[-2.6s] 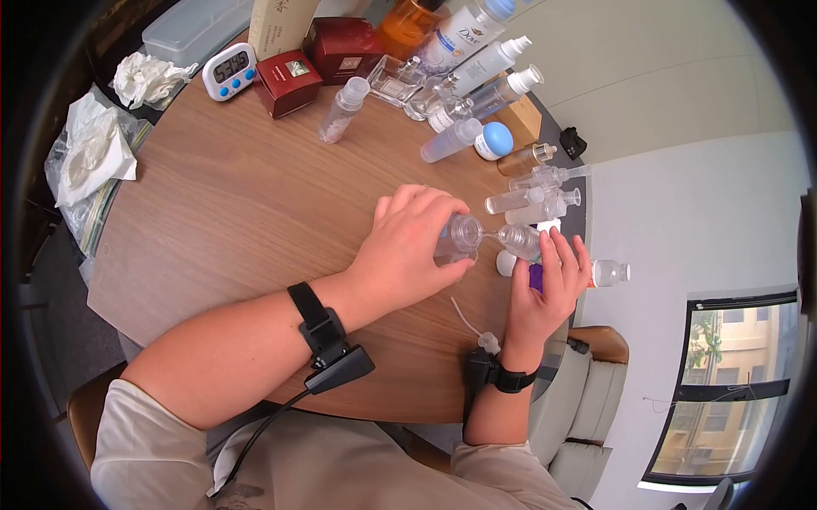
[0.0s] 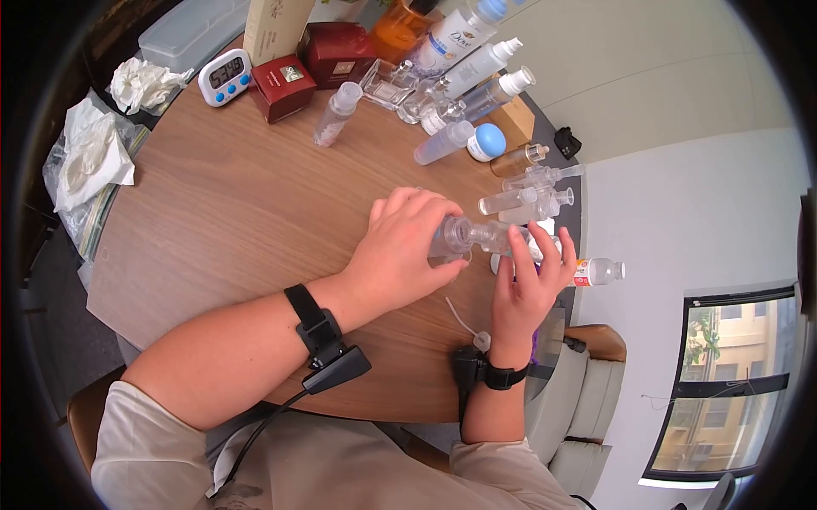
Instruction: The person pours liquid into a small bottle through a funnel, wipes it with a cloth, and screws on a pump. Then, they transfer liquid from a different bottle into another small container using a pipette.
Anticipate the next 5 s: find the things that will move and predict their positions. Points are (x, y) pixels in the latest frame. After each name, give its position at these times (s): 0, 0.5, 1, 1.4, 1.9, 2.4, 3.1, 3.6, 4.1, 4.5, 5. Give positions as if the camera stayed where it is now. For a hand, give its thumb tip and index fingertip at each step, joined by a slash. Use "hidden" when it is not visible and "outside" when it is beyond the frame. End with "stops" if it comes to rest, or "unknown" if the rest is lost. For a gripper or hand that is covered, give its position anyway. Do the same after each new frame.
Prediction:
slim clear bottle with teal label: (508, 241) (507, 245) (506, 244) (509, 244) (507, 246) (510, 246) (503, 218) (497, 225) (502, 240) (500, 228) (496, 232)
right hand: (510, 255)/(507, 229) (502, 260)/(518, 239) (505, 261)/(510, 244) (508, 260)/(506, 242) (514, 263)/(506, 242) (518, 270)/(501, 242) (497, 230)/(540, 176) (476, 244)/(504, 196) (495, 249)/(521, 205) (483, 239)/(510, 202) (486, 238)/(509, 202)

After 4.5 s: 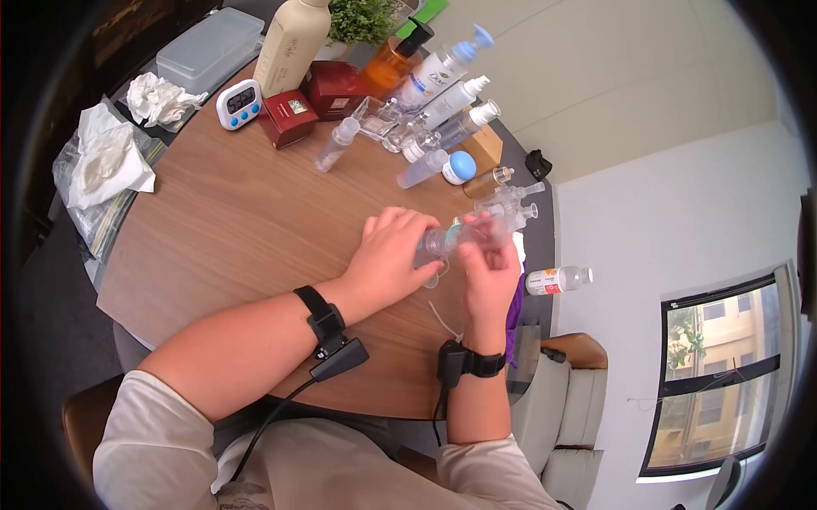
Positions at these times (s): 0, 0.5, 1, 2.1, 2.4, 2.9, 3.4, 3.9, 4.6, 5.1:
slim clear bottle with teal label: (472, 236) (469, 239) (481, 218) (464, 242) (489, 237) (480, 242) (487, 243) (480, 238) (486, 238) (478, 245)
right hand: (458, 245)/(480, 214) (461, 244)/(478, 214) (476, 220)/(478, 203) (447, 250)/(464, 225) (467, 246)/(492, 222) (462, 250)/(487, 228) (477, 248)/(490, 230) (467, 245)/(487, 224) (479, 241)/(487, 224) (459, 251)/(482, 231)

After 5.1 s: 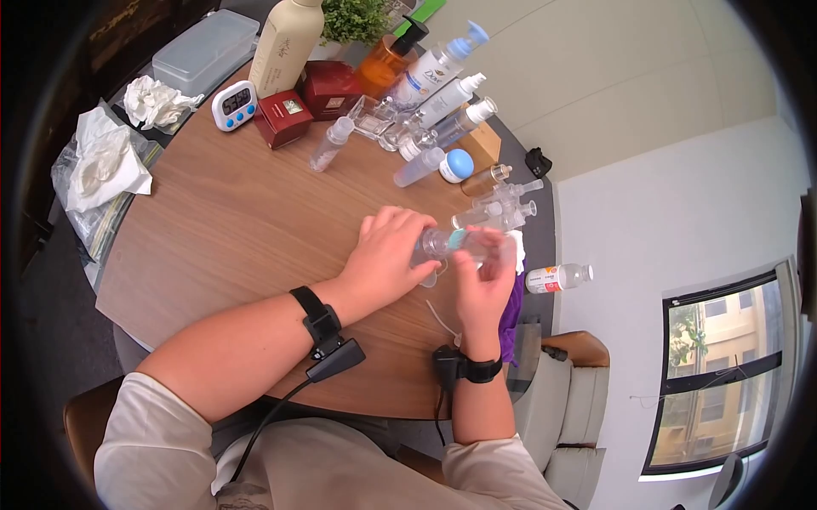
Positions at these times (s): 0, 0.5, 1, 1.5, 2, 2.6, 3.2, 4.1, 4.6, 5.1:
slim clear bottle with teal label: (475, 244) (468, 236) (482, 228) (525, 291) (463, 327) (453, 297) (448, 318) (440, 338) stops
small spray pump with dip tube: (457, 338) (457, 338) (457, 338) (457, 338) (488, 351) (507, 359) (555, 365) (510, 377) stops
left hand: (432, 265)/(431, 227) (431, 265)/(430, 227) (433, 266)/(432, 227) (446, 265)/(436, 214) (457, 339)/(477, 319) (439, 314)/(458, 284) (431, 335)/(459, 311) (427, 353)/(454, 336) stops
right hand: (456, 250)/(479, 229) (460, 240)/(480, 216) (455, 244)/(472, 220) (521, 302)/(535, 277) (457, 351)/(454, 335) (473, 349)/(491, 334) (509, 359)/(530, 356) (451, 370)/(471, 342) (455, 364)/(479, 341) (452, 369)/(486, 337)

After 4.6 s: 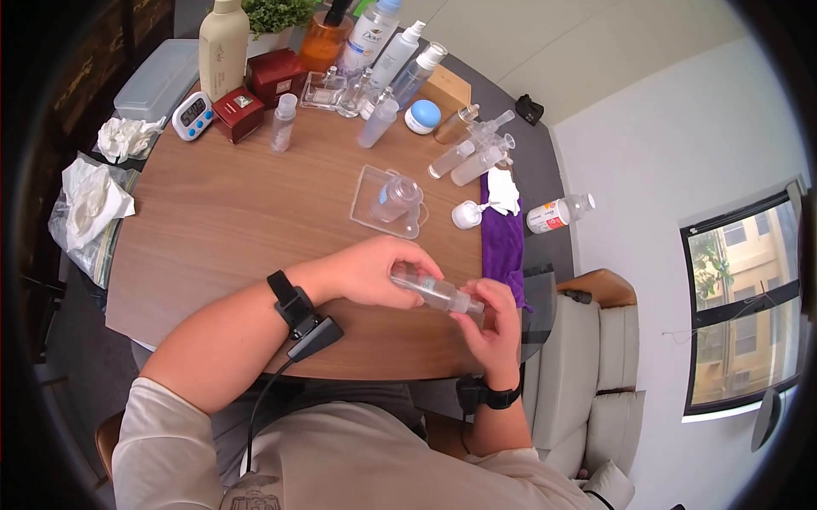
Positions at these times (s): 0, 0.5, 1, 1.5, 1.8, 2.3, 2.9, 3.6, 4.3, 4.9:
slim clear bottle with teal label: (425, 287) (425, 288) (426, 291) (520, 269) (545, 283) (539, 285) (593, 319) (590, 318) (547, 284) (539, 275)
small spray pump with dip tube: (468, 306) (469, 310) (466, 308) (548, 298) (568, 311) (552, 265) (600, 318) (597, 317) (565, 278) hidden
purple cloth: (503, 240) (503, 240) (503, 240) (503, 240) (503, 240) (503, 240) (509, 254) (512, 255) (505, 248) (505, 248)
left hand: (412, 303)/(438, 282) (412, 306)/(436, 285) (413, 305)/(438, 283) (426, 293)/(445, 241) (421, 295)/(442, 256) (424, 293)/(439, 269) (520, 328)/(529, 310) (521, 350)/(532, 319) (491, 333)/(500, 314) (495, 324)/(499, 312)
right hand: (450, 314)/(469, 285) (448, 320)/(476, 280) (444, 313)/(458, 294) (540, 298)/(547, 290) (558, 307)/(570, 298) (544, 270)/(551, 268) (596, 316)/(601, 315) (593, 319)/(597, 315) (558, 284)/(561, 275) (544, 279)/(557, 276)

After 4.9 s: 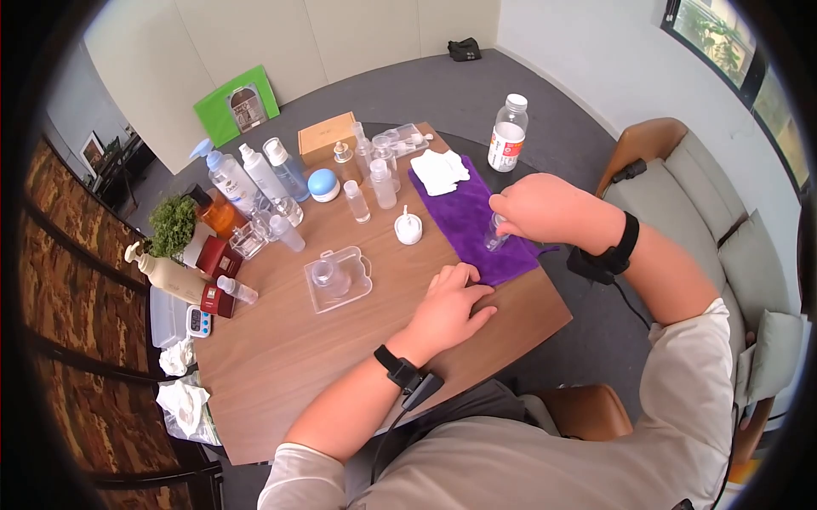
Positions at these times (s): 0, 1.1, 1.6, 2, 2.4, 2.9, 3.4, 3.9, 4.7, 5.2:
slim clear bottle with teal label: (497, 233) (500, 260) (508, 242) (509, 252) (516, 237) (344, 195) (311, 214) (313, 207) stops
small spray pump with dip tube: hidden hidden (536, 216) (544, 246) (548, 226) (376, 154) (324, 173) (299, 184) stops
right hand: (503, 234)/(517, 217) (516, 256)/(506, 251) (525, 231)/(529, 223) (538, 240)/(545, 254) (543, 241)/(541, 225) (374, 174)/(357, 152) (298, 198)/(297, 187) (291, 192)/(281, 154) (416, 244)/(415, 196) (406, 240)/(400, 210)

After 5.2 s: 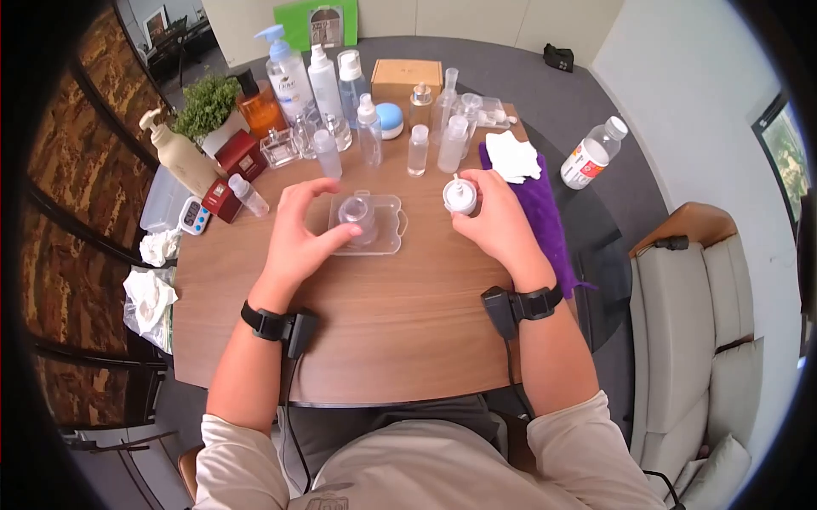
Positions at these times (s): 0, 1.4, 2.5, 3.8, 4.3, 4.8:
wide clear bottle: (357, 219) (339, 206) (342, 212) stops
white round pump cap with tube: (460, 196) (307, 155) (324, 193) (326, 197) stops
left hand: (351, 226)/(332, 184) (343, 223)/(324, 174) (349, 223)/(324, 174) (348, 223)/(320, 169) (348, 225)/(322, 170) (350, 226)/(326, 173)
right hand: (457, 214)/(464, 179) (321, 176)/(293, 125) (341, 198)/(298, 183) (336, 201)/(310, 162) (336, 207)/(314, 160) (336, 215)/(304, 175)

